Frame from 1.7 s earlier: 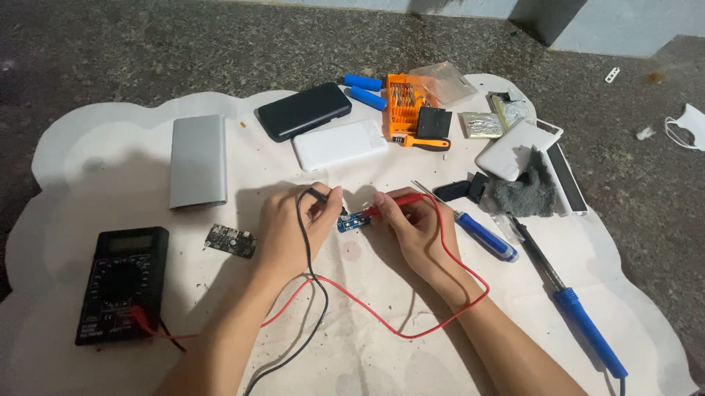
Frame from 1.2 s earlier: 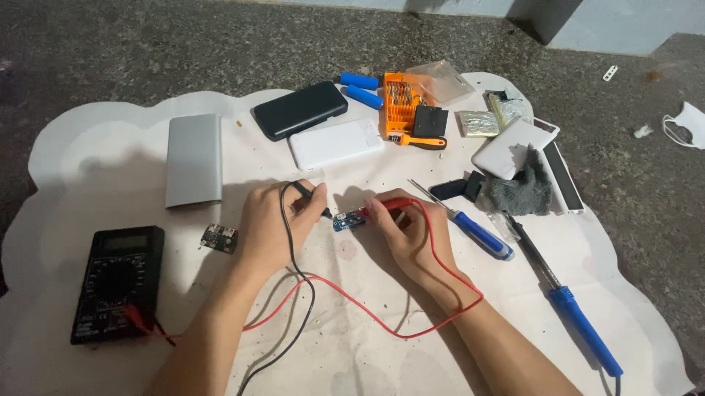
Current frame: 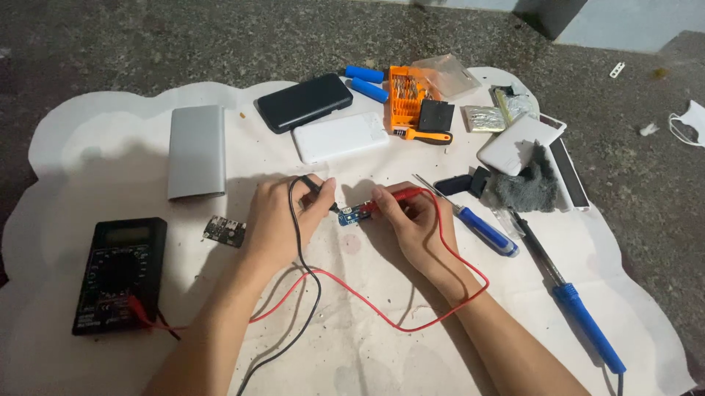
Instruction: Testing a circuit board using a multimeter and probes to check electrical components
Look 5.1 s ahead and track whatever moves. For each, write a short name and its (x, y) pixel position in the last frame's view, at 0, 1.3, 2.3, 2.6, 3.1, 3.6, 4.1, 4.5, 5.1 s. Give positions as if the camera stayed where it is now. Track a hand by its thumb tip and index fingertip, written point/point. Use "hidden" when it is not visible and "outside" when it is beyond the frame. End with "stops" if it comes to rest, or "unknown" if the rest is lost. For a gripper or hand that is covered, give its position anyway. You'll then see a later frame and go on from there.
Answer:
black multimeter probe: (321, 195) (323, 195) (332, 192) (336, 200) (340, 202) (339, 201) (339, 202) (340, 206) (339, 210)
left hand: (333, 183)/(325, 210) (336, 185)/(327, 207) (346, 184)/(350, 185) (354, 194)/(361, 189) (357, 193)/(365, 186) (356, 194)/(362, 190) (357, 195)/(363, 193) (357, 198)/(363, 195) (356, 203)/(364, 197)
right hand: (371, 189)/(372, 202) (371, 188)/(375, 204) (366, 202)/(355, 199) (362, 206)/(350, 198) (367, 202)/(353, 190) stops

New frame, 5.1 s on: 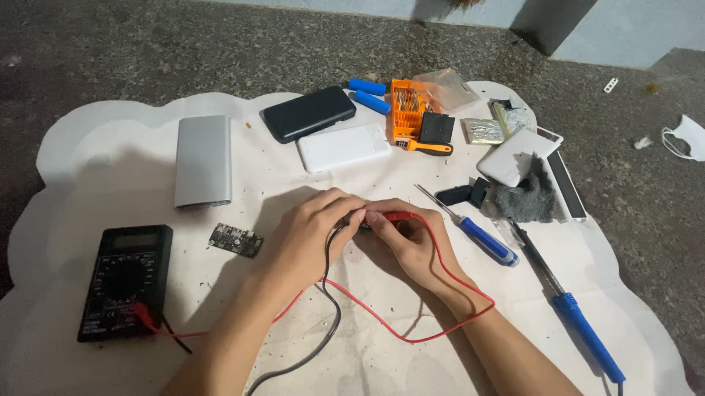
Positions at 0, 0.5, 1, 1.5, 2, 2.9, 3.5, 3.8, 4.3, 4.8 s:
black multimeter probe: (344, 221) (344, 219) (336, 209) (336, 209) (338, 209) stops
left hand: (360, 215)/(367, 208) (363, 211)/(369, 208) (356, 205)/(361, 195) (355, 203)/(362, 197) (358, 205)/(364, 204) stops

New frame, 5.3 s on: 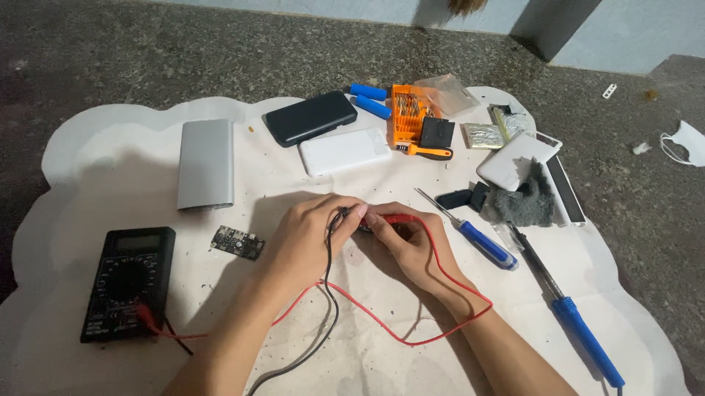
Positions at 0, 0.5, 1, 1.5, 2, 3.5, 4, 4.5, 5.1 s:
black multimeter probe: (344, 212) (343, 213) (343, 219) (327, 207) (323, 217) (328, 204) stops
left hand: (363, 208)/(366, 207) (366, 209)/(366, 207) (365, 214)/(368, 211) (348, 192)/(347, 211) (325, 186)/(329, 216) (349, 189)/(347, 207) (352, 196)/(345, 214) stops
right hand: (369, 217)/(358, 210) (370, 217)/(358, 212) (368, 217)/(357, 211) (371, 216)/(361, 211) (369, 217)/(360, 212) (378, 211)/(373, 214) (377, 209)/(373, 216) (382, 204)/(379, 219) (380, 205)/(379, 222)

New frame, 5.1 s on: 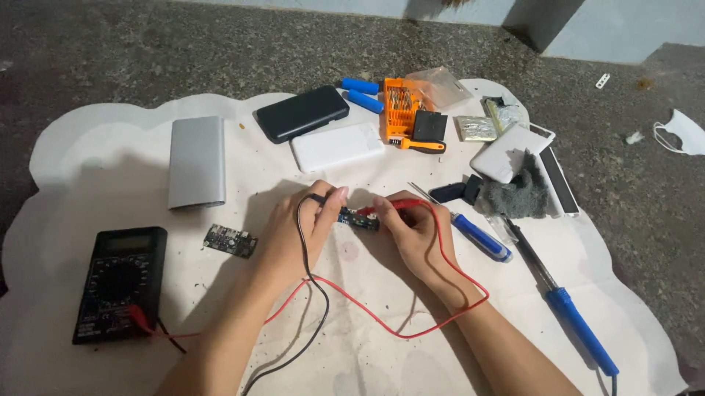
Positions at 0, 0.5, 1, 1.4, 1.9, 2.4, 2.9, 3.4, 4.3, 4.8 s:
left hand: (345, 191)/(337, 205) (343, 189)/(337, 202) (349, 196)/(341, 208) (351, 202)/(344, 208) (351, 199)/(344, 211) (354, 200)/(345, 209) (352, 202)/(348, 207) (353, 204)/(348, 207) (356, 208)/(350, 210) (352, 197)/(347, 205)

